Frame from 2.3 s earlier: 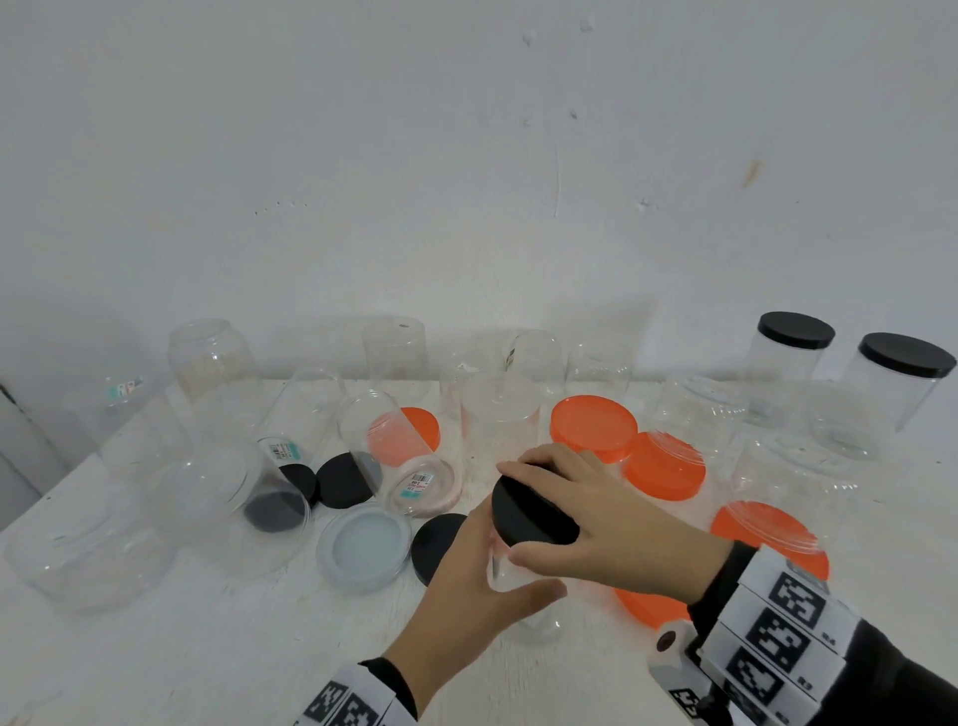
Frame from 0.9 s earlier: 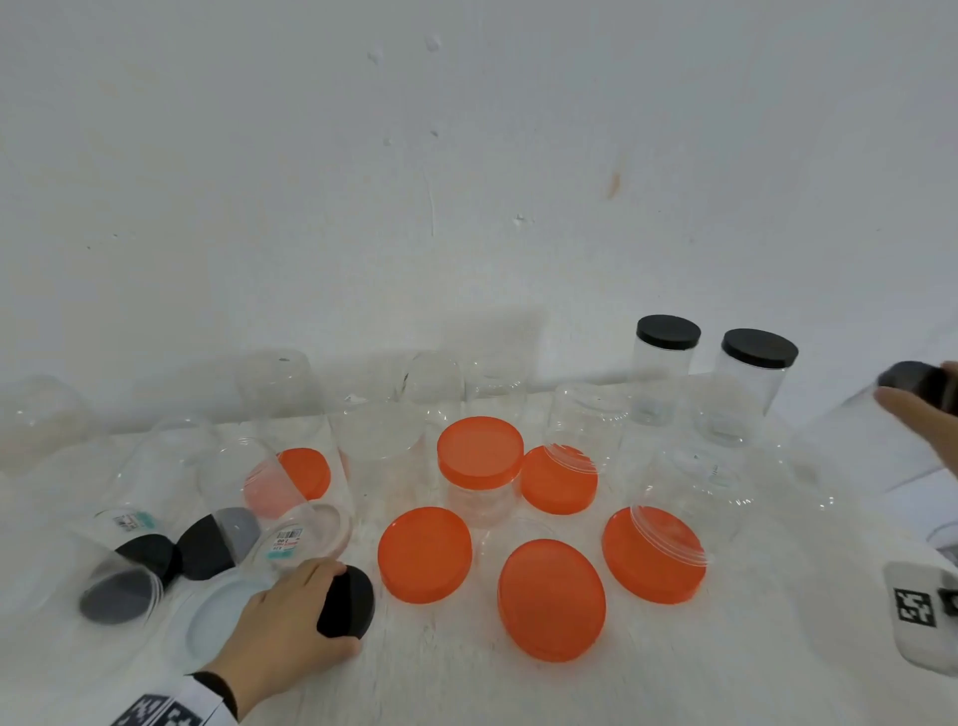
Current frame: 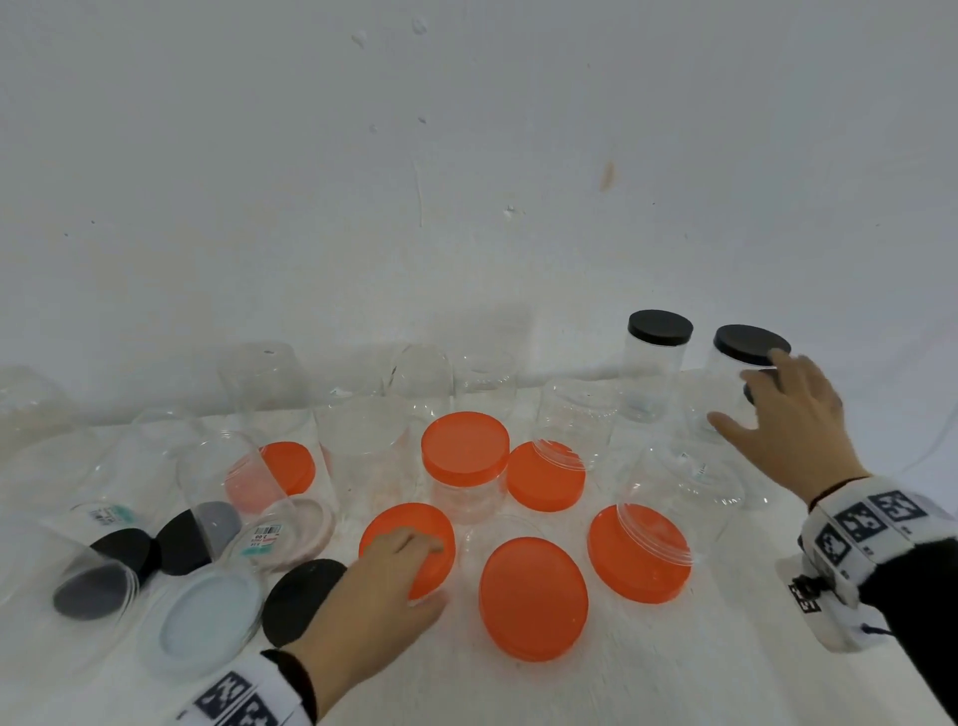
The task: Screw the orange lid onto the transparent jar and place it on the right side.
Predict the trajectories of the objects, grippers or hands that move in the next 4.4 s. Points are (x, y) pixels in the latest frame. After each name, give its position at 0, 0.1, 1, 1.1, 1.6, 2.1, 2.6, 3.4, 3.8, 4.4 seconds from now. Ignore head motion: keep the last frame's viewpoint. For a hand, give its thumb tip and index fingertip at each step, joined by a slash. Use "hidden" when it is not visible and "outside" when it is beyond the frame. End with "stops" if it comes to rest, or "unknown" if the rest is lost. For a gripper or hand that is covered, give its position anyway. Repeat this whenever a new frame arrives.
orange lid: (533, 597) (533, 597) (430, 507) (392, 496) (309, 541) (314, 566) (406, 602) (390, 617) (393, 619) (394, 624)
short transparent jar: (678, 504) (678, 504) (580, 518) (538, 543) (396, 614) (388, 619) (420, 655) (369, 679) (368, 686) (370, 689)
left hand: (457, 580)/(457, 526) (509, 587)/(500, 519) (451, 560)/(418, 468) (406, 540)/(383, 466) (279, 577)/(288, 498) (309, 626)/(295, 534) (407, 698)/(371, 529) outside/(369, 572) (381, 724)/(367, 579) (381, 724)/(365, 581)
right hand: (710, 418)/(742, 387) (662, 438)/(687, 387) (578, 552)/(592, 446) (541, 582)/(548, 462) (396, 664)/(420, 542) (401, 705)/(402, 563) (415, 701)/(409, 564) (359, 723)/(349, 550) (361, 716)/(342, 560) (379, 699)/(314, 584)

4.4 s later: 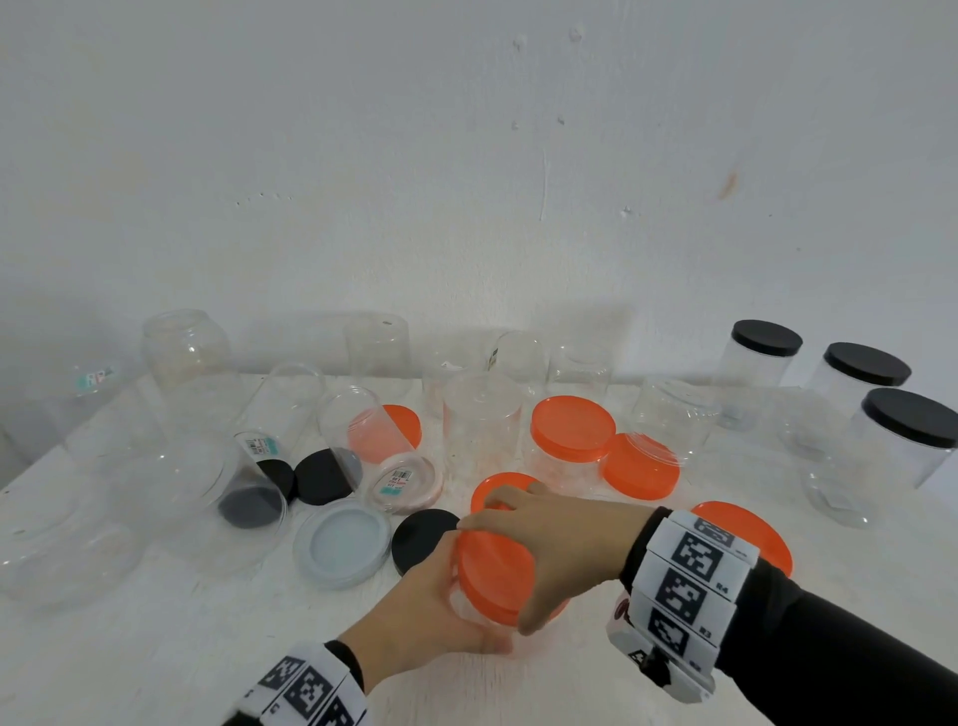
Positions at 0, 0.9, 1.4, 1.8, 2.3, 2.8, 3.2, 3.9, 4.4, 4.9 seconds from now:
right hand: (518, 625)/(455, 522) (485, 628)/(467, 514) (486, 628)/(458, 517) (502, 634)/(451, 521) (504, 633)/(448, 528) (512, 631)/(453, 522) (503, 644)/(460, 514) (510, 631)/(459, 516) (504, 635)/(460, 507) (484, 620)/(467, 510)

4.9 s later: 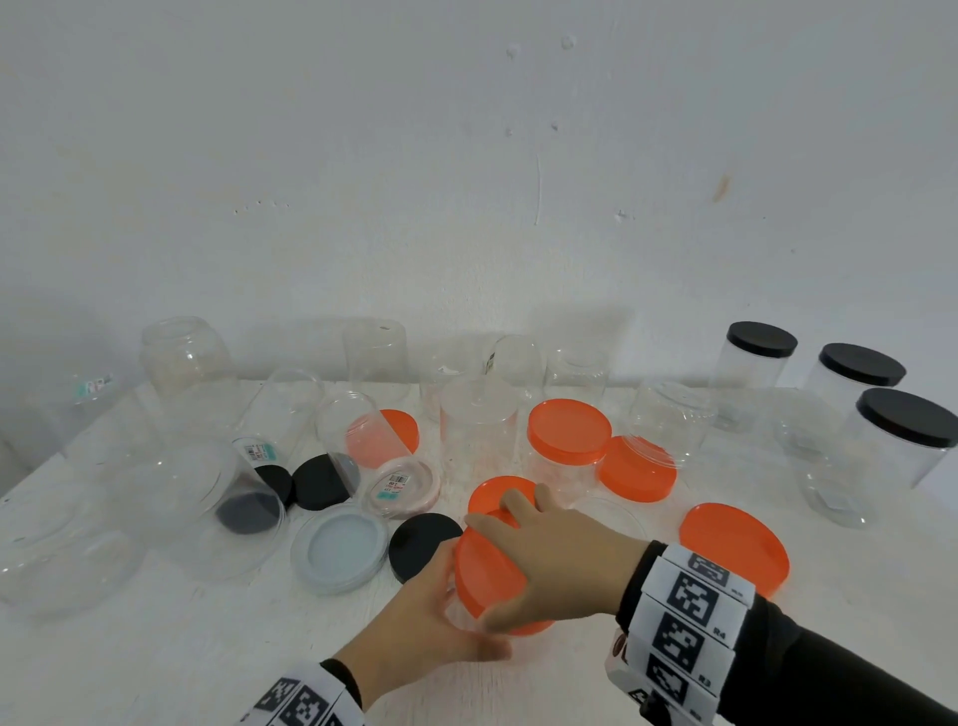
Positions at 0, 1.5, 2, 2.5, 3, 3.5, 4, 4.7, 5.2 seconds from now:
orange lid: (504, 578) hidden hidden (674, 420) (683, 380) (663, 378) stops
short transparent jar: (497, 624) hidden hidden (665, 479) (667, 416) (653, 413) (650, 421) stops
orange lid: (636, 469) (636, 469) (636, 469) (636, 469) (636, 469) (636, 469) (636, 469) (661, 436) (525, 451)
short transparent jar: (666, 424) (665, 423) (678, 427) (776, 495) (853, 567) (812, 536) (806, 534) (780, 543) (607, 565)
right hand: (480, 623)/(463, 514) (641, 399)/(688, 382) (659, 419)/(697, 400) (766, 482)/(818, 459) (872, 605)/(877, 518) (844, 589)/(842, 508) (830, 588)/(831, 506) (808, 598)/(791, 506) (618, 594)/(615, 508)

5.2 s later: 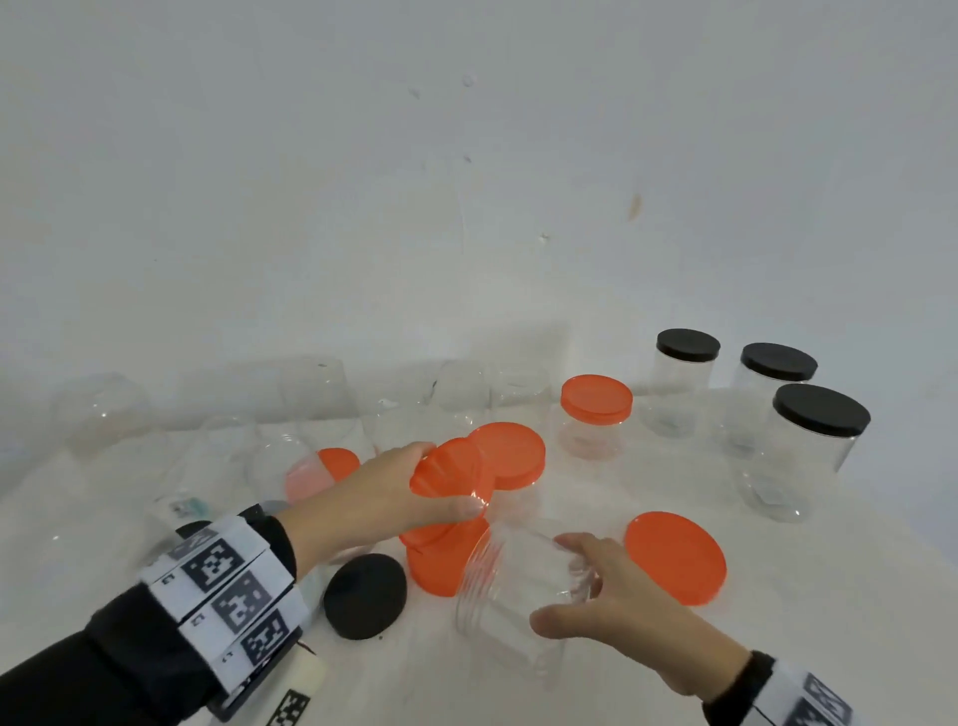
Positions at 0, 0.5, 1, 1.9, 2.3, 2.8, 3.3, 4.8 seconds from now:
orange lid: (451, 482) (377, 528) (426, 556) (454, 596) (455, 612) (461, 606) stops
short transparent jar: (522, 594) (435, 591) (459, 605) (448, 653) (430, 664) (433, 666) stops
left hand: (490, 505)/(458, 444) (394, 539)/(371, 467) (443, 588)/(417, 492) (450, 680)/(401, 509) (437, 684)/(425, 561) (440, 688)/(429, 569) (442, 685)/(426, 565) (441, 698)/(429, 570)
right hand: (532, 625)/(541, 531) (433, 633)/(457, 564) (462, 680)/(464, 549) (472, 660)/(464, 521) (447, 680)/(384, 557) (408, 684)/(400, 551) (399, 679)/(405, 550) (389, 660)/(392, 559)

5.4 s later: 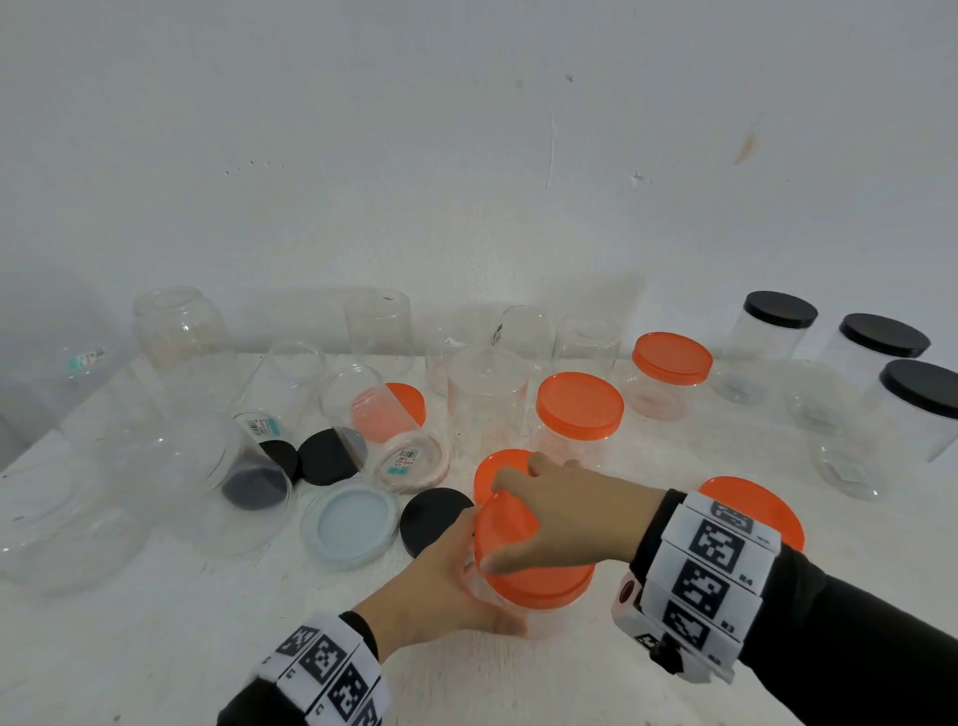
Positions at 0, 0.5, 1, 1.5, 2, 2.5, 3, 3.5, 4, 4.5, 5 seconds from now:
right hand: (479, 574)/(487, 493) (497, 586)/(495, 491) (507, 595)/(482, 487) (503, 608)/(464, 490) (517, 615)/(459, 502) (513, 604)/(464, 500) (501, 598)/(475, 490) (491, 594)/(475, 493) (481, 588)/(491, 492) (480, 589)/(488, 490) (488, 592)/(497, 489)

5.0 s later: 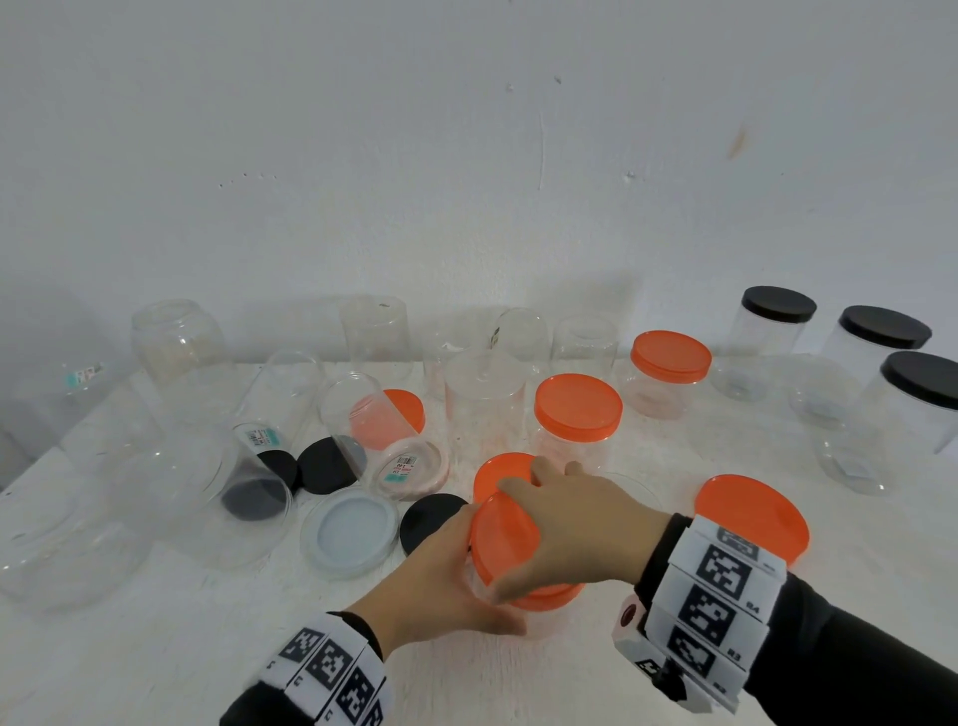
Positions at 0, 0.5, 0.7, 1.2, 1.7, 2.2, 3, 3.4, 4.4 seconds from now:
orange lid: (525, 551) (527, 556) (526, 555) (553, 553) (714, 412) (688, 408) (682, 414) (683, 397) (690, 401)
short transparent jar: (519, 606) (520, 607) (521, 606) (547, 596) (712, 451) (693, 434) (690, 440) stops
short transparent jar: (584, 347) (584, 347) (584, 347) (584, 347) (584, 347) (595, 337) (611, 282) (582, 288) (551, 530)
large orange lid: (751, 518) (751, 518) (751, 518) (751, 518) (751, 518) (751, 518) (751, 518) (751, 518) (672, 489)
left hand: (534, 627)/(514, 510) (536, 631)/(515, 512) (542, 630)/(517, 512) (564, 640)/(547, 505) (623, 370)/(616, 319) (626, 344)/(616, 305) (633, 295)/(623, 227) (587, 282)/(553, 219) (555, 600)/(516, 473)
right hand: (487, 598)/(495, 493) (504, 612)/(476, 495) (489, 596)/(483, 487) (509, 585)/(510, 484) (668, 425)/(685, 357) (649, 433)/(654, 375) (643, 447)/(644, 383) (659, 418)/(716, 365) (627, 520)/(634, 426)

